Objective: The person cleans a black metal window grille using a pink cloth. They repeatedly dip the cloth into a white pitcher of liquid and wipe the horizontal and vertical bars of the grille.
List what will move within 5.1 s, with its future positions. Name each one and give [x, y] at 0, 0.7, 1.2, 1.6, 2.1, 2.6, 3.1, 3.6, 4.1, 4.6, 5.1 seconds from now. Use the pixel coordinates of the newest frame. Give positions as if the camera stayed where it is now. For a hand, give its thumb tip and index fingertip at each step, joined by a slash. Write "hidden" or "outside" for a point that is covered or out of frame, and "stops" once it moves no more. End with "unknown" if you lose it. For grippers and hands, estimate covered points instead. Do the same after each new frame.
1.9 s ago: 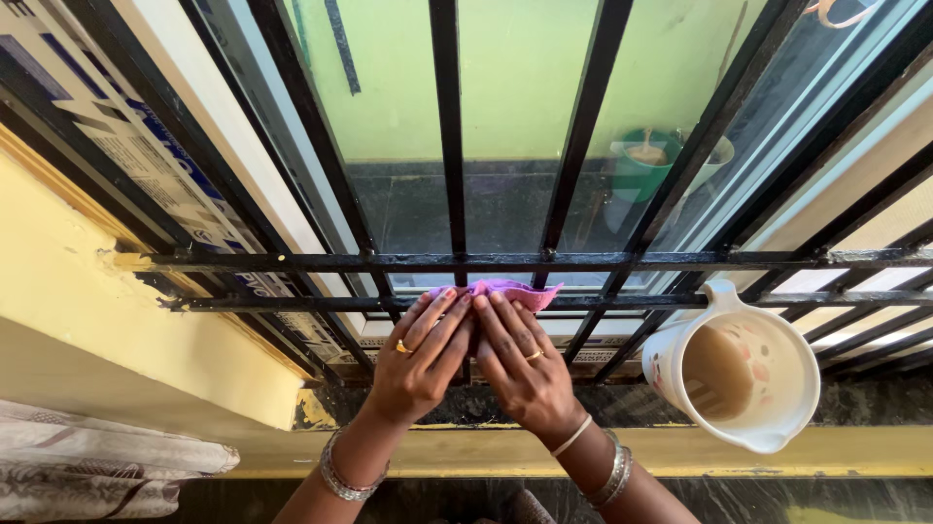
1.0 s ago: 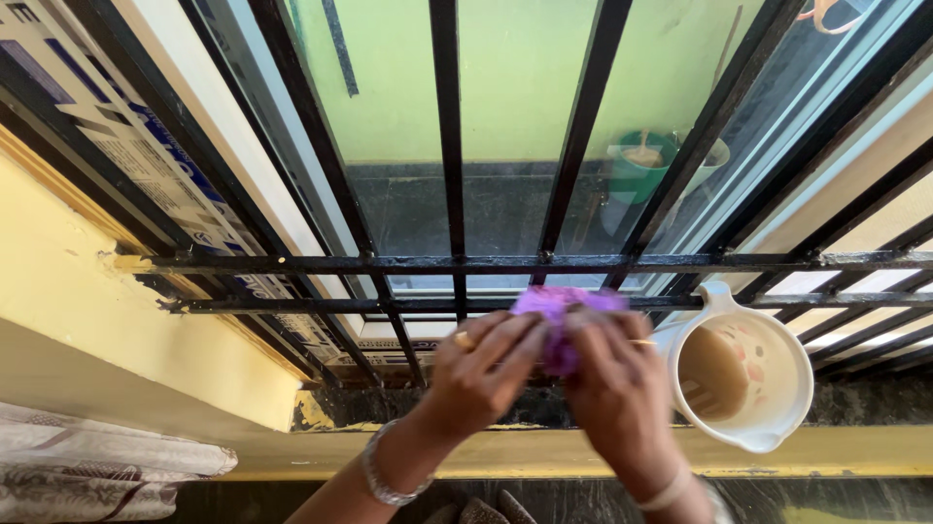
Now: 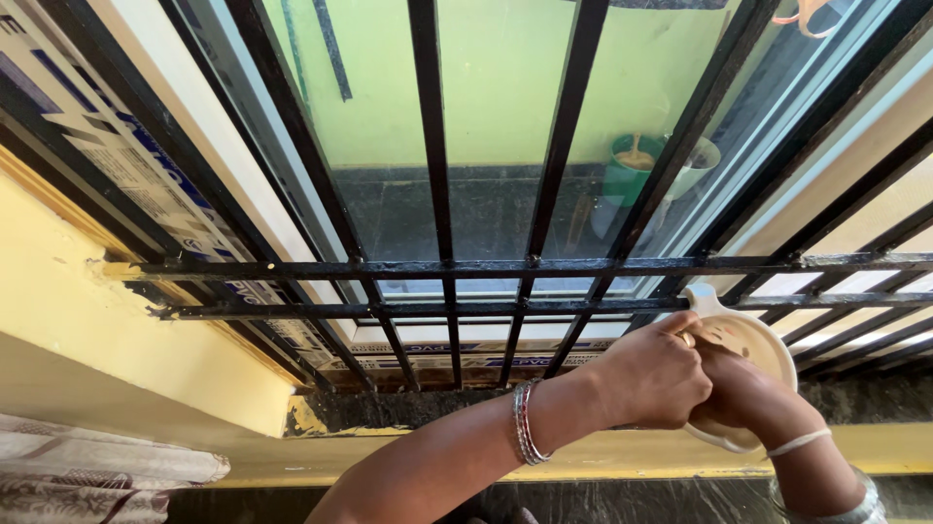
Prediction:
pink cloth: [726, 389] [702, 389] [699, 393] [707, 383] [705, 391] [703, 398] [701, 405] [694, 410] hidden hidden hidden
left hand: [680, 393]/[653, 404] [690, 366]/[699, 352] [692, 357]/[730, 322] [698, 363]/[738, 314] [691, 378]/[721, 333] [690, 372]/[710, 347] [700, 368]/[723, 326] [702, 371]/[721, 328] [695, 368]/[700, 350] [724, 405]/[729, 342] [727, 424]/[731, 344]
right hand: [683, 404]/[677, 348] [704, 382]/[702, 337] [704, 377]/[706, 361] [719, 368]/[716, 353] [679, 396]/[669, 356] [670, 392]/[665, 373] [685, 380]/[681, 361] [686, 411]/[678, 399] [674, 409]/[658, 398] [670, 407]/[657, 366] [661, 414]/[645, 366]

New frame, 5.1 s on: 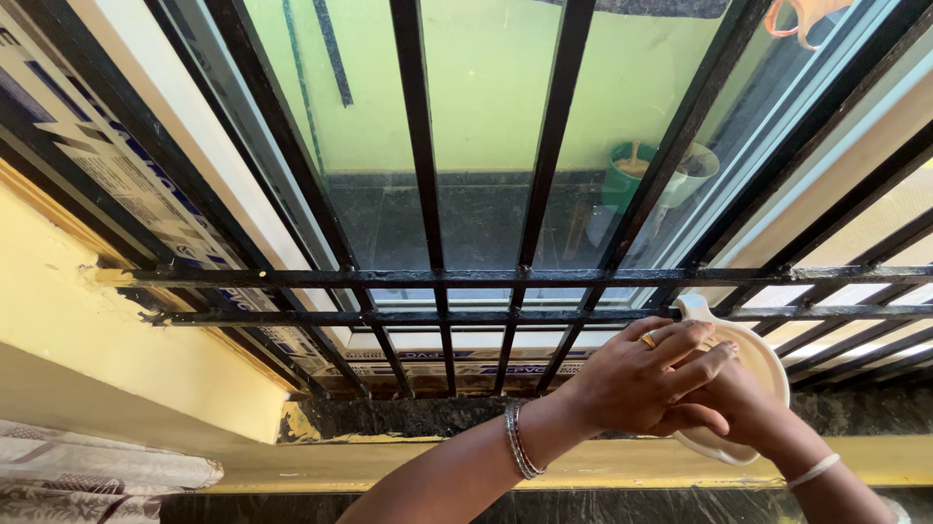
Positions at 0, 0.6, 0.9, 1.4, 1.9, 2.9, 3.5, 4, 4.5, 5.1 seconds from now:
pink cloth: hidden hidden hidden hidden hidden [652, 351] [544, 348] [540, 305] [542, 268] [550, 274]
left hand: [719, 433]/[723, 353] [718, 433]/[720, 355] [722, 435]/[722, 356] [721, 430]/[723, 350] [694, 383]/[698, 333] [565, 339]/[572, 333] [556, 357]/[541, 332] [496, 330]/[514, 284] [509, 286]/[507, 261] [478, 262]/[423, 206]
right hand: [655, 422]/[640, 374] [667, 411]/[639, 363] [670, 401]/[663, 361] [683, 375]/[694, 362] [711, 343]/[702, 357] [750, 321]/[753, 324] [565, 366]/[581, 323] [544, 349]/[568, 302] [532, 272]/[562, 244] [555, 290]/[570, 259]

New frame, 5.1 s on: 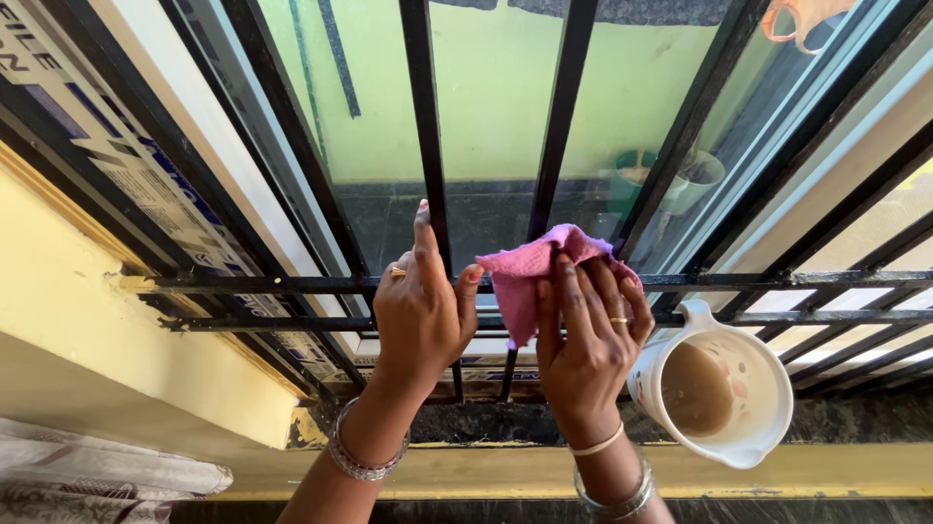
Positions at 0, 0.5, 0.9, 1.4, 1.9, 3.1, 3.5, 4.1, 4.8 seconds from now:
pink cloth: [545, 274] [573, 258] [572, 271] [607, 298] [664, 266] [525, 258] [523, 261] [507, 268] [503, 269]
left hand: [476, 262]/[423, 209] [473, 256]/[419, 207] [468, 256]/[420, 206] [466, 256]/[419, 207] [463, 258]/[419, 208] [478, 304]/[470, 262] [498, 309]/[500, 290] [491, 314]/[506, 296] [498, 295]/[505, 285]
right hand: [550, 289]/[565, 259] [569, 307]/[565, 266] [569, 296]/[563, 277] [594, 327]/[599, 320] [671, 289]/[667, 283] [493, 300]/[489, 283] [513, 306]/[515, 281] [533, 332]/[516, 292] [529, 295]/[529, 296]

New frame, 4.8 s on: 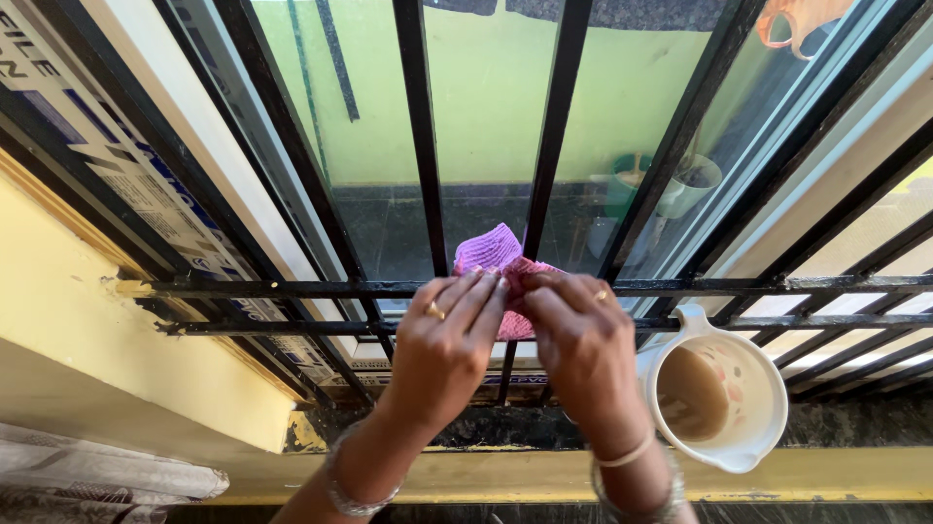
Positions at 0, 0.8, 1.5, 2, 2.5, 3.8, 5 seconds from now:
pink cloth: [500, 272] [468, 285] [452, 280] [436, 284] [377, 284] [366, 293] [460, 305]
left hand: [495, 298]/[502, 288] [441, 297]/[443, 289] [434, 313]/[437, 295] [402, 310]/[410, 288] [355, 312]/[338, 297] [362, 319]/[353, 310] [439, 328]/[442, 318]
right hand: [525, 298]/[525, 299] [458, 312]/[454, 285] [446, 308]/[450, 302] [440, 332]/[428, 297] [360, 339]/[350, 320] [362, 347]/[356, 326] [471, 338]/[447, 303]

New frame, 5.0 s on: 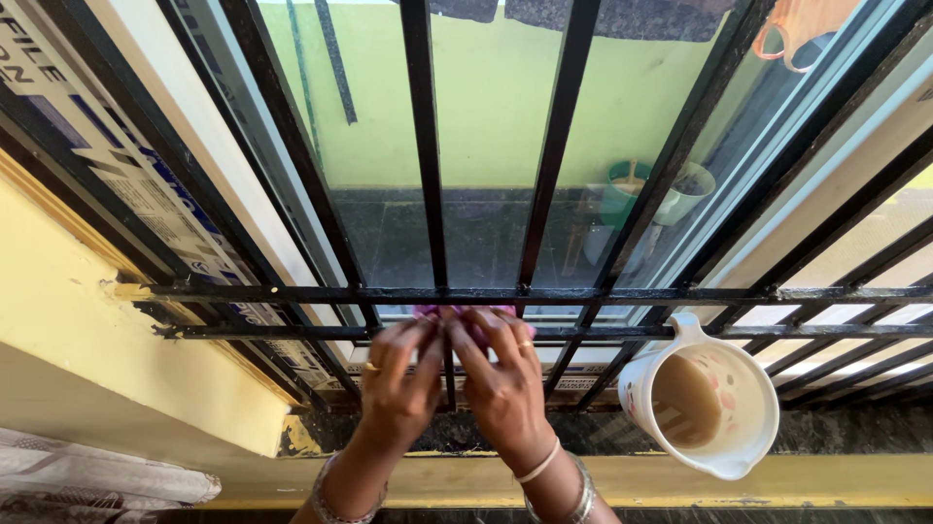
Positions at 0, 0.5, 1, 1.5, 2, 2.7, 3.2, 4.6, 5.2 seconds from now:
pink cloth: [461, 311] [496, 326] [557, 326] [551, 323] [520, 326] [516, 316] [513, 324] [479, 337] [401, 322]
left hand: [440, 334]/[443, 324] [478, 356]/[482, 343] [540, 369]/[548, 344] [531, 368]/[539, 336] [515, 356]/[519, 334] [507, 348]/[512, 324] [499, 353]/[507, 327] [441, 351]/[443, 324] [385, 348]/[390, 333]
right hand: [472, 345]/[449, 310] [508, 356]/[499, 319] [561, 369]/[565, 330] [549, 366]/[559, 323] [532, 375]/[532, 331] [536, 351]/[527, 321] [536, 344]/[529, 323] [472, 342]/[457, 315] [412, 362]/[399, 325]

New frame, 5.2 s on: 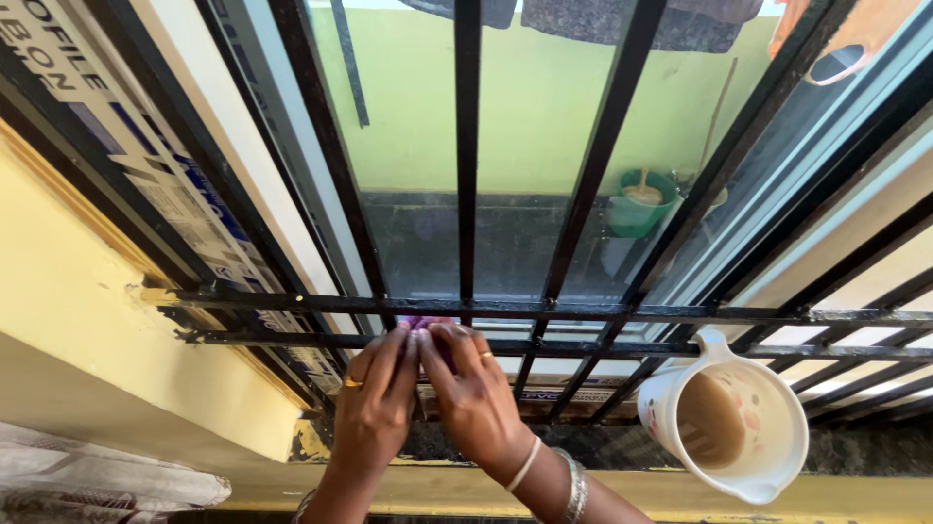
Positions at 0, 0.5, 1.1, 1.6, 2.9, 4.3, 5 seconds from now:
pink cloth: [423, 325] [384, 317] [326, 300] [402, 383] [468, 280] [294, 240] [219, 276]
left hand: [405, 350]/[411, 335] [372, 357]/[352, 332] [317, 329]/[298, 319] [362, 361]/[362, 356] [446, 312]/[455, 300] [286, 287]/[263, 280] [203, 280]/[179, 262]
right hand: [434, 365]/[421, 327] [379, 369]/[361, 333] [308, 345]/[290, 317] [493, 309]/[516, 341] [477, 317]/[452, 281] [286, 307]/[269, 260] [196, 322]/[181, 277]

